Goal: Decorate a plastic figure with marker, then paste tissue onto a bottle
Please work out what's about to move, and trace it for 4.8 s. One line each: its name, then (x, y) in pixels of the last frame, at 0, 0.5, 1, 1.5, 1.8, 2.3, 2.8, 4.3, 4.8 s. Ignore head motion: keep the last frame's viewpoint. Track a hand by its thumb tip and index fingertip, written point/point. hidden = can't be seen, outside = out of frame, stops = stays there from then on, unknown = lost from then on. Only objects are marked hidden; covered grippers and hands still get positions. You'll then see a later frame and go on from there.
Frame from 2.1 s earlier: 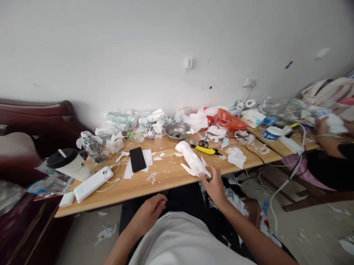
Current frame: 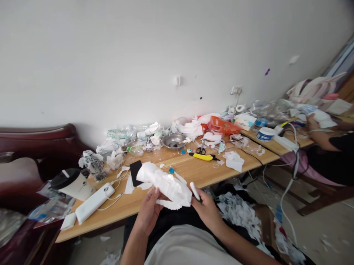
white tissue-covered plastic figure: (165, 185) (147, 198) (152, 210) (160, 222) (161, 223) (162, 223) (163, 224) (163, 220) (164, 219)
white marker with green band: (195, 192) (210, 196) (196, 189) (188, 231) (190, 233) (190, 231) (190, 229) outside outside
left hand: (160, 187)/(167, 188) (137, 201)/(143, 195) (144, 220)/(152, 208) (150, 217)/(159, 213) (152, 219)/(162, 212) (153, 221)/(161, 217) (153, 223)/(162, 218) (161, 213)/(166, 222) (162, 214)/(166, 224)
right hand: (187, 195)/(186, 193) (207, 204)/(194, 197) (193, 192)/(187, 200) (176, 235)/(173, 237) (180, 238)/(177, 240) (179, 238)/(177, 240) (179, 235)/(179, 240) (181, 262)/(174, 264) (180, 261)/(174, 262)

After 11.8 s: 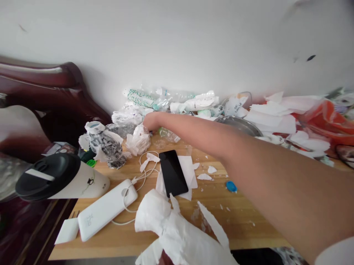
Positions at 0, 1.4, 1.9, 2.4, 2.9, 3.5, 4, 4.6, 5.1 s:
white tissue-covered plastic figure: hidden hidden (249, 180) (258, 176) (254, 176) (254, 179) (254, 180) (236, 178) (236, 178)
thick black marker: hidden (252, 183) (284, 177) (338, 237) (295, 214) (295, 216) (300, 226) (302, 223) (301, 220)
small white tissue scraps: (205, 174) (205, 174) (205, 174) (205, 174) (205, 174) (206, 171) (207, 168) (213, 169) (209, 170)
right hand: (149, 134)/(152, 131) (240, 188)/(240, 175) (274, 179)/(277, 174) (291, 230)/(300, 218) (266, 206)/(277, 199) (264, 208)/(279, 204) (265, 212)/(281, 208) (266, 209)/(282, 208) (267, 206)/(281, 206)

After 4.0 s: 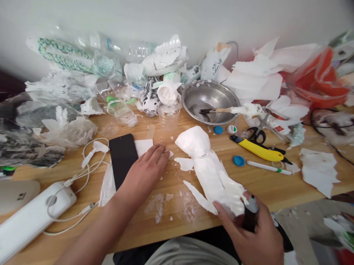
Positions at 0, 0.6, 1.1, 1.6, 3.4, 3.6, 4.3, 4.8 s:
white tissue-covered plastic figure: (211, 171) (192, 169) stops
thick black marker: (251, 213) (254, 209) (254, 208) (252, 207) (256, 201) (234, 192) (292, 193) (237, 262)
black marker cap: hidden hidden hidden hidden (239, 222) (241, 227) (257, 233) outside
small white tissue scraps: (169, 154) (172, 157) (171, 157) hidden (123, 154) stops
left hand: (160, 164)/(169, 152) (167, 163)/(173, 155) (163, 159)/(166, 155) (170, 165)/(175, 160) unknown
right hand: (220, 201)/(238, 191) (221, 198)/(239, 190) (223, 196)/(238, 190) (221, 197)/(238, 188) (253, 201)/(240, 192) (233, 183)/(221, 183) (308, 191)/(283, 183) (243, 256)/outside

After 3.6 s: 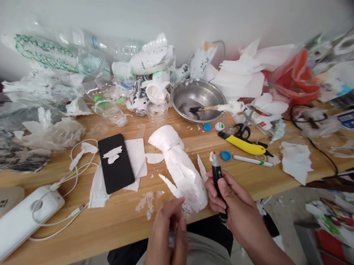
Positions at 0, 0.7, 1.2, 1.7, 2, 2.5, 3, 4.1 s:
thick black marker: (218, 185) (264, 182) (216, 248) (270, 236) (246, 186) (270, 186) (231, 197) (289, 169)
black marker cap: (223, 216) (234, 221) (241, 250) outside (221, 223) (197, 209) (177, 209) hidden
left hand: (178, 218)/(181, 201) (197, 239)/(195, 213) (209, 231)/(203, 207) unknown
right hand: (217, 177)/(208, 177) (276, 180)/(257, 175) (221, 242)/outside (284, 226)/(263, 218) (264, 175)/(243, 168) (283, 181)/(266, 172) (248, 191)/(229, 189) (240, 166)/(252, 161)

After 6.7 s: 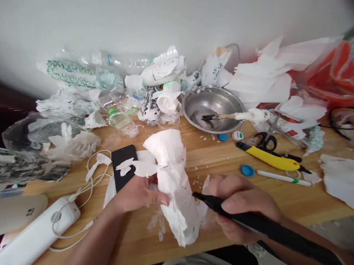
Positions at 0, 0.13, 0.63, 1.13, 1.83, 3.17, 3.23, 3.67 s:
white tissue-covered plastic figure: (174, 183) (172, 178) (171, 177) (172, 175) (176, 174) (175, 174) (175, 174) (172, 173)
thick black marker: (265, 227) (248, 221) (236, 209) (244, 221) (248, 224) (238, 177) (236, 175) (224, 221)
left hand: (173, 202)/(173, 181) (172, 200)/(170, 180) (171, 205)/(166, 184) (172, 196)/(169, 184) (173, 190)/(168, 183) (175, 196)/(167, 190) (174, 197)/(163, 191) (173, 195)/(162, 189)
right hand: (208, 208)/(216, 208) (208, 208)/(212, 207) (199, 202)/(197, 190) (201, 205)/(196, 198) (200, 199)/(200, 198) (200, 187)/(201, 181) (200, 186)/(201, 180) (194, 212)/(199, 202)

